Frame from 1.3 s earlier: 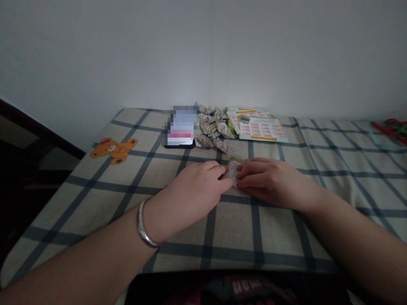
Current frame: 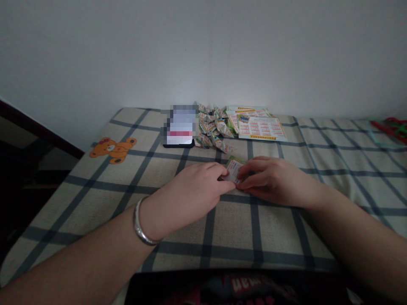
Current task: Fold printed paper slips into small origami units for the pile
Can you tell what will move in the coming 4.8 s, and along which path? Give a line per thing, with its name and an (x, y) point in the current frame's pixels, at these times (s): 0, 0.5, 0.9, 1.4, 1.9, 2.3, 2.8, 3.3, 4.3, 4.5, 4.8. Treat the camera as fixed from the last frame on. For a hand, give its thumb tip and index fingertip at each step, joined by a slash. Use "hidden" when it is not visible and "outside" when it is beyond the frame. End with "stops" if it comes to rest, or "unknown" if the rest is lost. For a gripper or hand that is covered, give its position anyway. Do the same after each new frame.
left hand: (218, 191)/(230, 191) (218, 190)/(232, 189) (217, 189)/(235, 188) (217, 190)/(233, 190) (219, 187)/(232, 188) (217, 180)/(221, 183) (215, 175)/(223, 171) (222, 182)/(224, 176) (227, 181)/(223, 179) (226, 183)/(225, 178) (225, 184)/(224, 177)
right hand: (245, 192)/(238, 192) (249, 185)/(244, 186) (252, 176)/(248, 177) (255, 168)/(253, 169) (249, 171)/(240, 166) (248, 174)/(239, 170) (247, 173)/(238, 168) (241, 177)/(236, 172) (239, 178)/(237, 175) (241, 180)/(230, 167) (238, 180)/(231, 169)

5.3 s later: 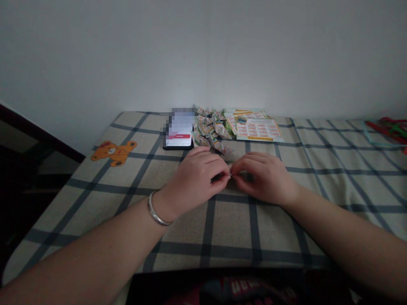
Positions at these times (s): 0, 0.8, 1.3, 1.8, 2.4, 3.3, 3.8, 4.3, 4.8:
folded white and green printed paper slip: (230, 174) (232, 170) (231, 165) (231, 163) (229, 171) (228, 170) (228, 166) (228, 161) (225, 159)
left hand: (227, 175)/(226, 179) (223, 170)/(224, 176) (215, 165)/(218, 169) (216, 164)/(219, 168) (219, 171)/(221, 174) (213, 171)/(216, 173) (212, 169)/(214, 171) (209, 164)/(213, 165) (213, 166)/(219, 149)
right hand: (237, 176)/(234, 176) (240, 172)/(239, 173) (247, 166)/(246, 165) (245, 167)/(245, 164) (237, 178)/(236, 180) (242, 174)/(241, 176) (244, 170)/(245, 171) (245, 165)/(244, 167) (241, 170)/(242, 171)

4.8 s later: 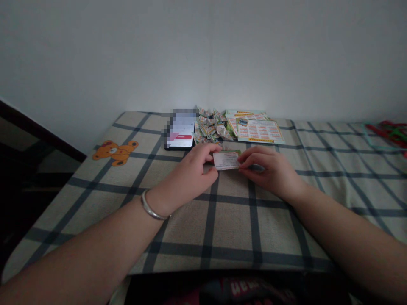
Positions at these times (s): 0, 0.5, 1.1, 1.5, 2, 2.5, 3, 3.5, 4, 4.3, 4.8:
folded white and green printed paper slip: (227, 160) (228, 167) (233, 170) (234, 171) (235, 170) (231, 168) (229, 170) (229, 171) (229, 171) (232, 170) (232, 171)
left hand: (214, 167)/(221, 150) (215, 167)/(232, 158) (230, 181)/(239, 173) (230, 184)/(235, 176) (231, 183)/(233, 172) (218, 170)/(221, 168) (215, 166)/(219, 165) (214, 171)/(217, 171) (215, 173)/(219, 173) (222, 178)/(228, 175) (225, 186)/(229, 186)
right hand: (242, 171)/(243, 172) (245, 167)/(241, 160) (246, 165)/(239, 162) (243, 170)/(242, 163) (244, 173)/(244, 173) (246, 176)/(246, 178) (249, 175)/(244, 179) (248, 184)/(231, 183) (241, 190)/(233, 189) (244, 184)/(241, 186) (247, 180)/(241, 181)

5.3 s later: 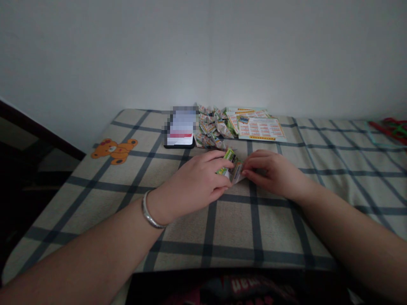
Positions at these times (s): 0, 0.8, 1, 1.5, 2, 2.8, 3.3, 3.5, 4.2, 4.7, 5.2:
right hand: (243, 173)/(245, 178) (238, 169)/(244, 172) (238, 169)/(244, 172) (239, 167)/(243, 170) (239, 166)/(244, 169) (235, 165)/(237, 167) (235, 164)/(237, 166) (235, 164)/(237, 166) (237, 166)/(237, 166) (244, 173)/(238, 175) (245, 174)/(234, 176)

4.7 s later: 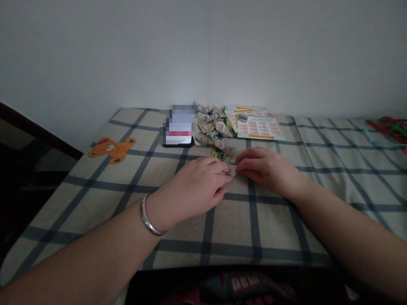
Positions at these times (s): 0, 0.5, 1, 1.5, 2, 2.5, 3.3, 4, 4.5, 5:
right hand: (242, 171)/(236, 173) (244, 173)/(233, 175) (246, 170)/(233, 176) (242, 178)/(235, 179) (251, 172)/(238, 176) (259, 169)/(245, 173) (253, 169)/(243, 171) (250, 174)/(238, 176) (246, 175)/(237, 172) (245, 169)/(240, 167)

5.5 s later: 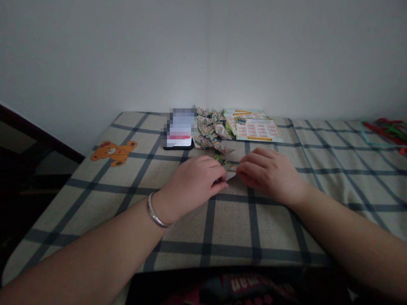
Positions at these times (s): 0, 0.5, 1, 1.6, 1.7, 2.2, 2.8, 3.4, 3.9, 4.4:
left hand: (226, 186)/(222, 182) (220, 179)/(218, 182) (226, 174)/(223, 176) (225, 171)/(224, 171) (225, 171)/(227, 170) (222, 165)/(223, 161) (217, 167)/(218, 159) (220, 181)/(227, 178) (220, 179)/(225, 173) (219, 175)/(222, 171)
right hand: (239, 175)/(238, 174) (237, 173)/(241, 172) (237, 176)/(234, 168) (244, 165)/(244, 164) (245, 164)/(246, 163) (241, 167)/(237, 166) (241, 170)/(238, 166) (248, 167)/(239, 171) (248, 172)/(237, 176) (245, 175)/(239, 177)

